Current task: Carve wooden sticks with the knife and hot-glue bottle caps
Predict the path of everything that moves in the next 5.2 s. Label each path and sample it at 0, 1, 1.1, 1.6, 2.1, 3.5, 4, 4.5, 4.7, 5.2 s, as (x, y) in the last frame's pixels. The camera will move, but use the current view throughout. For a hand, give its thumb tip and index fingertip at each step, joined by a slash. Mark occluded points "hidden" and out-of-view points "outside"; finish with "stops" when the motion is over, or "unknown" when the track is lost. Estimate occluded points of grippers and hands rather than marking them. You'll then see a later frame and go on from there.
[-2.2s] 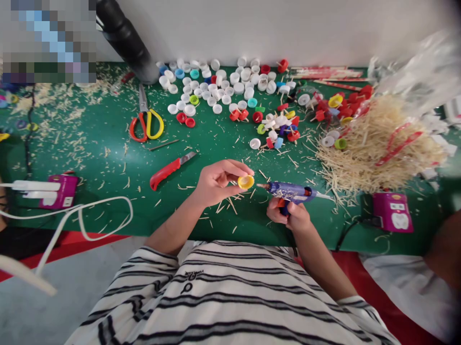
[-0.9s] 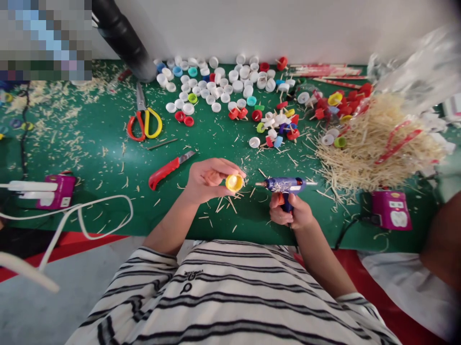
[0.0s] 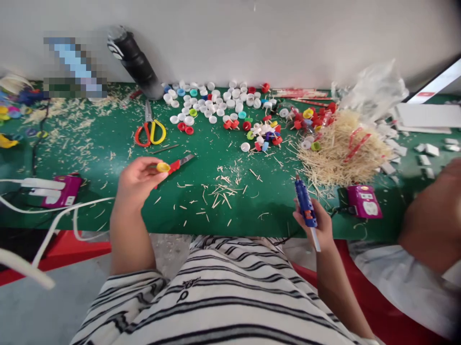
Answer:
yellow bottle cap: (164, 167) (154, 163) stops
blue hot glue gun: (305, 202) (299, 212) (298, 212) (297, 211) (297, 212) (269, 232) stops
small bunch of wood slivers: (224, 190) (224, 190) (224, 190) (224, 190) (236, 187) (237, 198) (237, 198) (236, 193) stops
left hand: (170, 175)/(162, 164) (152, 166)/(149, 158) (148, 171)/(149, 164) (195, 202)/(195, 184) (238, 202)/(239, 180) (243, 216)/(253, 186) (243, 217)/(252, 186) (241, 218)/(242, 194) (238, 212)/(234, 200) (207, 197)/(212, 193)
right hand: (293, 214)/(296, 203) (300, 227)/(303, 210) (300, 227)/(303, 210) (299, 225)/(302, 209) (298, 226)/(301, 209) (271, 244)/(266, 227) (271, 242)/(265, 226) stops

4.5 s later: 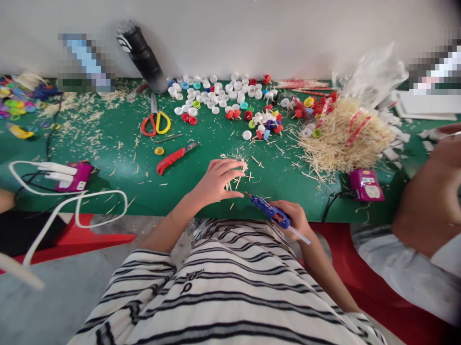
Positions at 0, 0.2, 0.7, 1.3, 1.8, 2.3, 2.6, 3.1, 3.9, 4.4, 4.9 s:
blue hot glue gun: (272, 212) (272, 212) (274, 211) (284, 200) (285, 198) (287, 199) (288, 198) (289, 199) (289, 200) (298, 198) (297, 198)
small bunch of wood slivers: (238, 172) (236, 175) (236, 175) (236, 175) (247, 171) (245, 174) (249, 171) (254, 174) (261, 170) stops
left hand: (243, 198)/(244, 177) (240, 193)/(236, 182) (211, 179)/(215, 176) (227, 205)/(222, 175) (249, 190)/(246, 163) (231, 170)/(224, 148) (253, 180)/(250, 156) (235, 197)/(235, 166) unknown
right hand: (273, 222)/(267, 207) (273, 221)/(267, 207) (273, 220)/(268, 206) (281, 207)/(278, 203) (281, 206)/(279, 203) (284, 207)/(280, 202) (284, 206)/(280, 202) (285, 206)/(280, 202) (286, 207)/(281, 202) (290, 206)/(284, 201) (290, 205)/(284, 201)

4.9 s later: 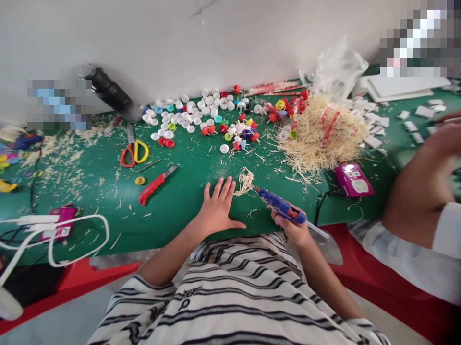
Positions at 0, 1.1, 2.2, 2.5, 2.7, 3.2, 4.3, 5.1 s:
small bunch of wood slivers: (246, 181) (260, 174) hidden hidden hidden hidden hidden hidden
left hand: (248, 225)/(236, 182) (269, 181)/(258, 156) (278, 167)/(268, 147) (278, 165)/(259, 172) (281, 160)/(275, 161) (293, 154)/(291, 156) (297, 148)/(304, 148) (312, 118)/(317, 118)

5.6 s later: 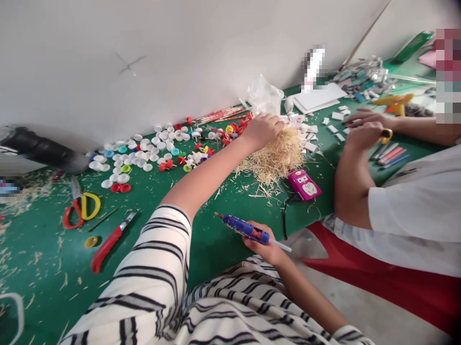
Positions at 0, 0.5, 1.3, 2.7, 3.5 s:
blue hot glue gun: (246, 229) (246, 229) (246, 229) (246, 228) (258, 200)
large heap of wood shavings: (274, 153) (273, 149) (271, 156) (267, 156) (254, 158)
left hand: (273, 129)/(279, 128) (273, 119)/(282, 113) (263, 146)/(268, 144) (247, 147)/(257, 133) (98, 253)/(94, 244)
right hand: (245, 243)/(239, 235) (245, 242)/(240, 236) (245, 242)/(243, 238) (245, 242)/(241, 236) (252, 210)/(250, 203)

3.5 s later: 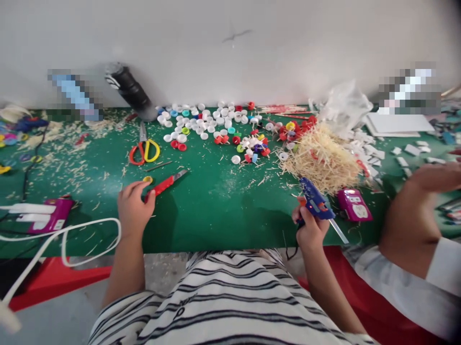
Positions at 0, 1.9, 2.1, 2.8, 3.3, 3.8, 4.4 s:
blue hot glue gun: (315, 200) (269, 209) stops
red utility knife: (165, 184) (156, 189) (155, 189) (132, 195) (145, 190) (147, 190) (149, 188)
wooden chopstick: hidden hidden hidden hidden hidden (281, 75) (219, 174)
wooden chopstick: hidden hidden hidden hidden hidden (282, 76) (220, 176)
red and clear chopstick wrapper: hidden hidden hidden (267, 108) (286, 97) (257, 98) (201, 185)
left hand: (154, 191)/(151, 182) (156, 192)/(153, 185) (156, 193)/(153, 186) (140, 192)/(131, 191) (145, 192)/(140, 188) (145, 191)/(143, 186) (146, 191)/(144, 185)
right hand: (302, 207)/(299, 200) (299, 179)/(291, 166) (291, 133)/(287, 124) (269, 110)/(278, 110) (282, 91)/(290, 92) (273, 84)/(262, 82) (212, 163)/(224, 180)

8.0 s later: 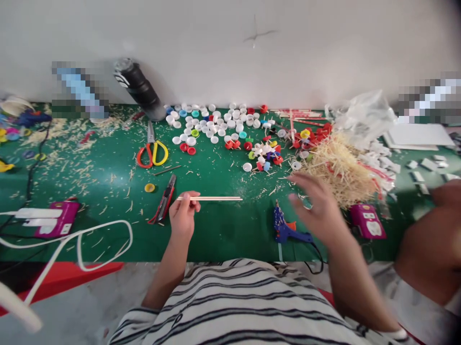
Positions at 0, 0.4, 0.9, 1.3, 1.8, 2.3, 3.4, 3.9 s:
red utility knife: (166, 200) (166, 200) (166, 200) (166, 200) (166, 200) (166, 200) (156, 205) (192, 208)
wooden chopstick: (210, 197) (214, 213) (207, 208) (184, 194) (203, 201) (183, 201) (180, 203) (180, 203)
wooden chopstick: (210, 199) (214, 215) (207, 210) (241, 188) (237, 191) (230, 201) (230, 195) (232, 190)
left hand: (188, 194)/(197, 196) (200, 212)/(212, 208) (189, 206)/(198, 205) (179, 212)/(185, 202) (189, 222)/(199, 218) (185, 217)/(188, 216) (160, 210)/(158, 205) (196, 220)/(198, 220)
right hand: (295, 194)/(291, 178) (232, 218)/(222, 208) (237, 220)/(229, 218) (252, 211)/(246, 198) (250, 209)/(242, 199) (242, 215)/(234, 213) (240, 216)/(232, 205) (260, 214)/(257, 198)

